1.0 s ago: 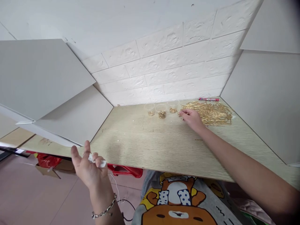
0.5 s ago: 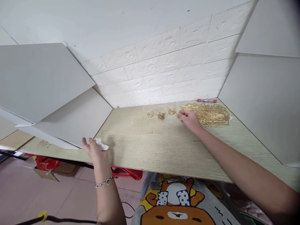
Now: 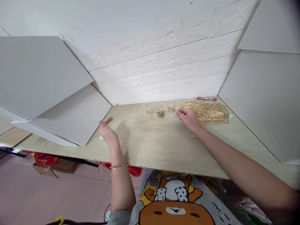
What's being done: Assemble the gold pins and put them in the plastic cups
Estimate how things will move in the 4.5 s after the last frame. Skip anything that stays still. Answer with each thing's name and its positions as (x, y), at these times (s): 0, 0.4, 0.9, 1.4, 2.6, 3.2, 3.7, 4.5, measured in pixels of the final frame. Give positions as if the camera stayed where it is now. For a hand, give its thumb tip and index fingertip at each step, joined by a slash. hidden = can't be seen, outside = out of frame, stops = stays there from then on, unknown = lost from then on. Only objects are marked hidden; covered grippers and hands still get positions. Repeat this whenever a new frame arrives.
small gold pin: (177, 112) (175, 110) (172, 113) (170, 115) stops
left hand: (101, 124)/(107, 120) (165, 110)/(165, 103) (172, 115)/(174, 116) (171, 116)/(171, 121) (171, 116)/(173, 119) stops
right hand: (177, 113)/(176, 114) (175, 110)/(174, 113) (173, 113)/(171, 116) stops

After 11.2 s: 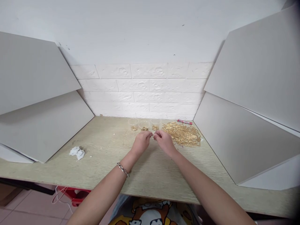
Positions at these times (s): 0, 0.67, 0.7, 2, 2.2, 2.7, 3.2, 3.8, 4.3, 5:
right hand: (155, 135)/(154, 137) (156, 134)/(154, 136) (156, 134)/(154, 135) (155, 134)/(154, 136) (155, 134)/(153, 135) (155, 133)/(154, 134) (156, 132)/(154, 133) (154, 135)/(151, 132) (153, 135)/(153, 135) (159, 132)/(161, 136)

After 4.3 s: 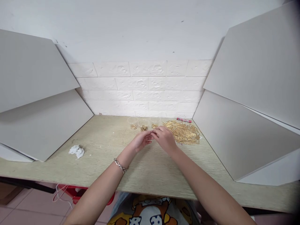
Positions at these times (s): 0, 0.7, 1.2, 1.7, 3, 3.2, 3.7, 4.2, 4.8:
small gold pin: (152, 132) hidden hidden hidden hidden (158, 132) (153, 131) (154, 132) (158, 134)
left hand: (152, 132)/(154, 133) (150, 135)/(154, 138) (150, 134)/(153, 136) (150, 135)/(154, 137) (160, 139)/(162, 140) (159, 133)/(162, 135) (153, 130)/(153, 131) (153, 131)/(153, 132) (155, 134)/(155, 134)
right hand: (153, 133)/(152, 133) (158, 130)/(160, 134) (156, 133)/(162, 140) (157, 133)/(158, 138) (160, 127)/(162, 135) (159, 128)/(161, 135) (159, 134)/(160, 136) (164, 141)/(161, 141) (164, 141)/(164, 143)

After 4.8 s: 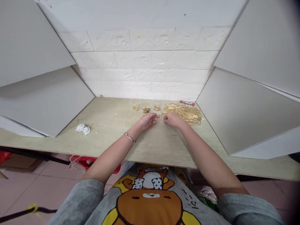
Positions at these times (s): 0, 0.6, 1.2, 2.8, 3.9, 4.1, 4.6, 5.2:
left hand: (156, 116)/(156, 116) (158, 117)/(159, 115) (157, 113)/(158, 115) (158, 116)/(159, 118) (159, 115)/(159, 119) (158, 116)/(158, 119) (159, 115)/(159, 118) (159, 114)/(161, 112)
right hand: (164, 123)/(164, 124) (158, 112)/(158, 113) (157, 113)/(156, 114) (177, 147)/(180, 84) (158, 121)/(155, 116) (157, 119)/(156, 116) (159, 116)/(157, 117) (165, 112)/(162, 112)

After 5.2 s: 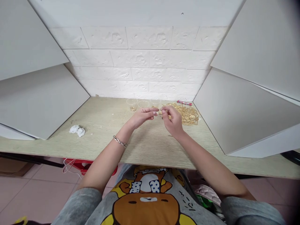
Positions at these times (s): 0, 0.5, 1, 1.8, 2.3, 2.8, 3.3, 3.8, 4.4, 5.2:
small gold pin: (160, 112) (158, 112) (158, 112) (154, 113) (156, 113) stops
left hand: (156, 114)/(159, 111) (155, 113)/(158, 108) (156, 112)/(155, 110) (154, 110)/(152, 106) (155, 112)/(155, 111) (157, 114)/(157, 112) (157, 114)/(157, 112) stops
right hand: (163, 112)/(160, 112) (161, 113)/(158, 114) (162, 111)/(161, 111) (155, 120)/(153, 121) (158, 116)/(157, 116) stops

